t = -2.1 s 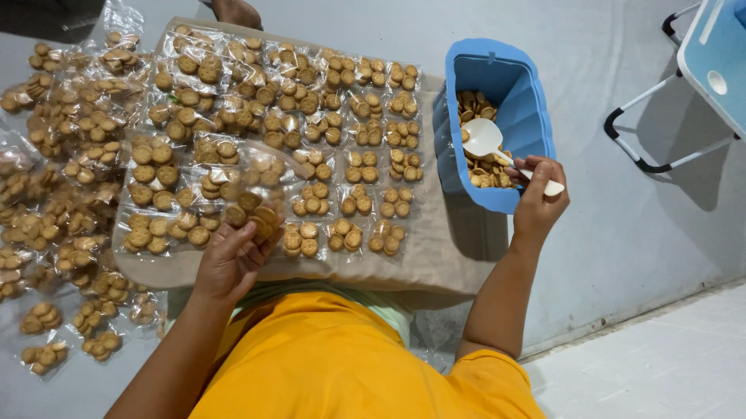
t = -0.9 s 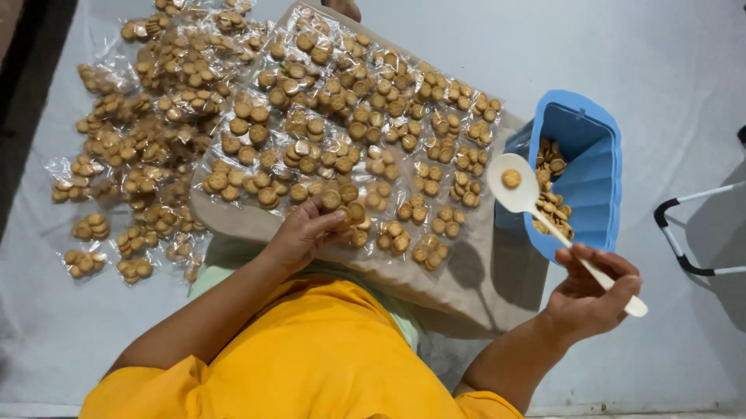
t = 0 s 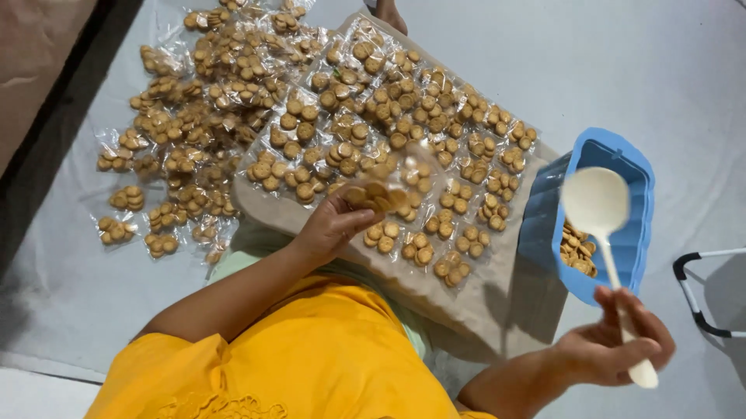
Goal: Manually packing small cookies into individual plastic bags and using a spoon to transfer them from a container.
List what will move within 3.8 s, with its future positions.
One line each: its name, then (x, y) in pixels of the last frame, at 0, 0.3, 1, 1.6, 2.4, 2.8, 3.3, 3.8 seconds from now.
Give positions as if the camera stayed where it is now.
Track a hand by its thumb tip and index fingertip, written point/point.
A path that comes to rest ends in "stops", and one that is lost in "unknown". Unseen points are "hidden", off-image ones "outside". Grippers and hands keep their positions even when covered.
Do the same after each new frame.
white plastic spoon: (607, 258) (616, 277) (596, 258) stops
clear plastic cookie bag: (385, 190) (379, 177) (397, 214) (400, 249) (399, 247) (386, 231) (391, 231) (269, 147)
left hand: (371, 220)/(375, 197) (365, 212)/(371, 185) (382, 222)/(384, 208) (397, 243)/(399, 230) (394, 251)/(401, 222) (402, 245)/(396, 198) (388, 243)/(382, 192) (284, 143)/(276, 112)
right hand: (656, 348)/(645, 309) (649, 307)/(637, 292) (425, 256)/(444, 223) (407, 245)/(411, 240) (424, 248)/(417, 249) (384, 252)/(398, 228) (396, 240)/(413, 233) (395, 242)/(409, 224)

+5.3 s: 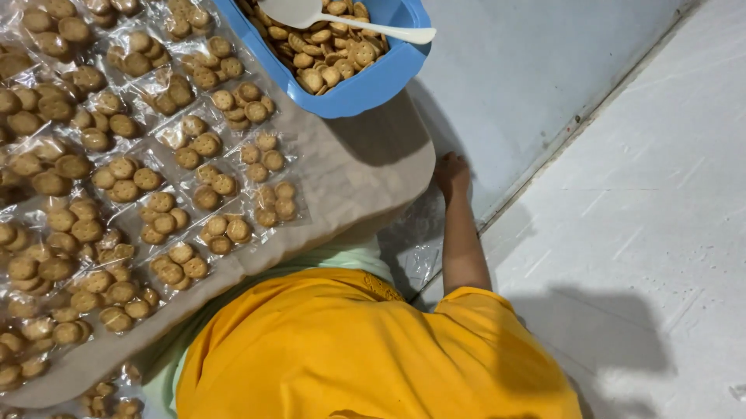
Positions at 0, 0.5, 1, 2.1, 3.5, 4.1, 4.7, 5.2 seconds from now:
white plastic spoon: (344, 20) (344, 20) (344, 20) (344, 20) (344, 20) (344, 20) (344, 20) (344, 42)
clear plastic cookie bag: hidden hidden hidden (140, 280) (187, 268) (171, 287) (190, 300) (125, 301)
right hand: (432, 161)/(445, 158) (508, 143)/(515, 143) (440, 119)/(424, 98) (196, 278)/(183, 222) (222, 280)/(204, 258) (231, 261)/(194, 250) (218, 318)/(187, 328) (377, 37)/(371, 17)

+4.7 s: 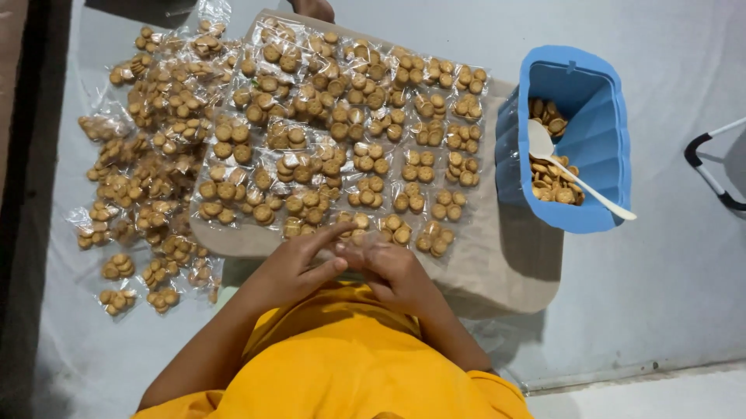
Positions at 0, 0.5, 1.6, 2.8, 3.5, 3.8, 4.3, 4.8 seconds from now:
white plastic spoon: (574, 177) (560, 163) (617, 145) (582, 173) (461, 171) (412, 166) (370, 195) (418, 172)
clear plastic cookie bag: (357, 244) (314, 216) (307, 206) (317, 202) (349, 223) (349, 228) (359, 240) (365, 230)
left hand: (345, 264)/(352, 225) (295, 220)/(333, 208) (278, 208)/(317, 196) (295, 203)/(331, 197) (334, 199)/(372, 206) (334, 195)/(377, 202) (331, 196)/(378, 200) (356, 209)/(380, 198)
right hand: (361, 269)/(344, 260) (585, 174)/(588, 160) (646, 158)/(634, 165) (608, 190)/(610, 188) (504, 188)/(498, 175) (456, 190)/(445, 175) (388, 213)/(380, 202) (399, 212)/(394, 199)

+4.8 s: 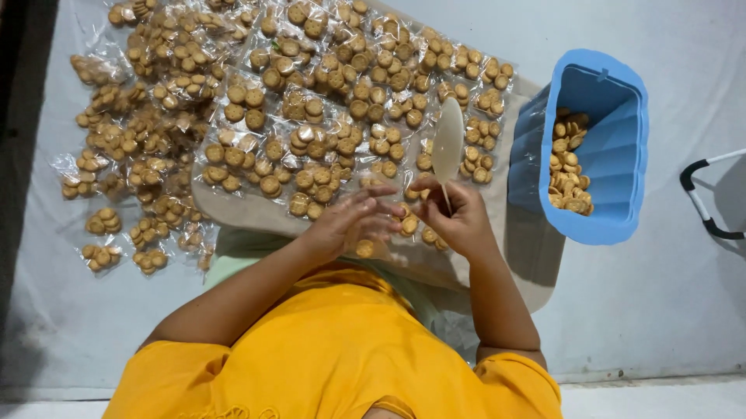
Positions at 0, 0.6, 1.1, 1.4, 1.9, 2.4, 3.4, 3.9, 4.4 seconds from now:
white plastic spoon: (446, 169) (492, 163) (499, 161) (613, 181) (652, 204) (600, 198) (615, 207) (583, 224) (502, 213)
clear plastic cookie bag: (379, 221) (405, 204) (388, 193) (381, 199) (371, 195) (367, 196) (374, 184) (383, 188) (384, 190)
left hand: (372, 198)/(395, 190) (384, 225)/(387, 194) (376, 213)/(371, 183) (367, 211)/(370, 189) (364, 211)/(363, 187) (355, 202)/(353, 191) (356, 194)/(358, 180) (363, 202)/(368, 181) (365, 200)/(370, 181)
right hand: (416, 207)/(414, 193) (443, 182)/(443, 195) (507, 191)/(508, 164) (589, 225)/(625, 207) (662, 226)/(650, 220) (617, 204)/(602, 208) (659, 218)/(635, 215) (634, 239)/(608, 235) (550, 214)/(520, 224)

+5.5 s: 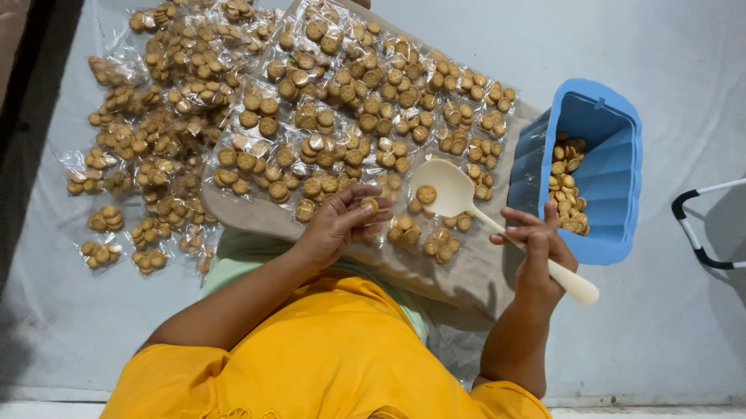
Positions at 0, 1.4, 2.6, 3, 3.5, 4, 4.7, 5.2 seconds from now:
white plastic spoon: (492, 225) (619, 244) (599, 210) (596, 195) (621, 235) (516, 235) (472, 226) (550, 240)
clear plastic cookie bag: (387, 198) (332, 160) (340, 177) (350, 184) (361, 191) (374, 198) (378, 203) (368, 193)
left hand: (370, 206)/(377, 189) (321, 180)/(320, 140) (318, 186)/(328, 160) (329, 192)/(340, 168) (341, 197)/(352, 173) (351, 205)/(359, 178) (362, 211)/(369, 183) (361, 207)/(362, 174)
right hand: (541, 228)/(509, 235) (659, 265)/(634, 258) (650, 221)/(611, 213) (635, 202)/(603, 196) (677, 262)/(644, 251) (579, 245)/(535, 246) (526, 242)/(486, 239) (604, 276)/(569, 259)

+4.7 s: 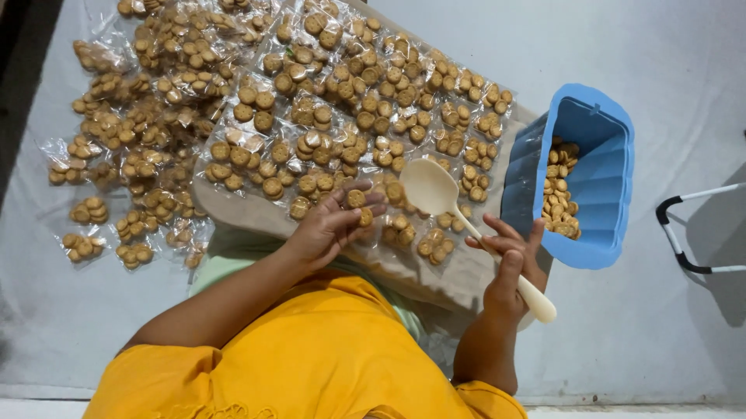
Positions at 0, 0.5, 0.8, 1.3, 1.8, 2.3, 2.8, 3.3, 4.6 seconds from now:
white plastic spoon: (470, 228) (545, 244) (609, 245) (580, 200) (587, 196) (593, 214) (604, 240) (474, 221) (623, 239)
clear plastic cookie bag: (375, 203) (367, 193) (358, 184) (349, 189) (350, 189) (348, 188) (358, 194) (370, 196) (351, 179)
left hand: (359, 210)/(367, 183) (359, 206)/(361, 173) (347, 194)/(353, 173) (332, 192)/(344, 172) (331, 192)/(342, 173) (331, 192)/(343, 174) (344, 198)/(356, 177) (353, 203)/(362, 178) (332, 175)/(346, 169)
right hand: (523, 246)/(483, 241) (595, 280)/(563, 263) (642, 284)/(623, 261) (610, 214)/(581, 206) (622, 210)/(588, 198) (647, 235)/(609, 220) (663, 266)/(634, 252) (510, 243)/(491, 238) (654, 276)/(639, 252)

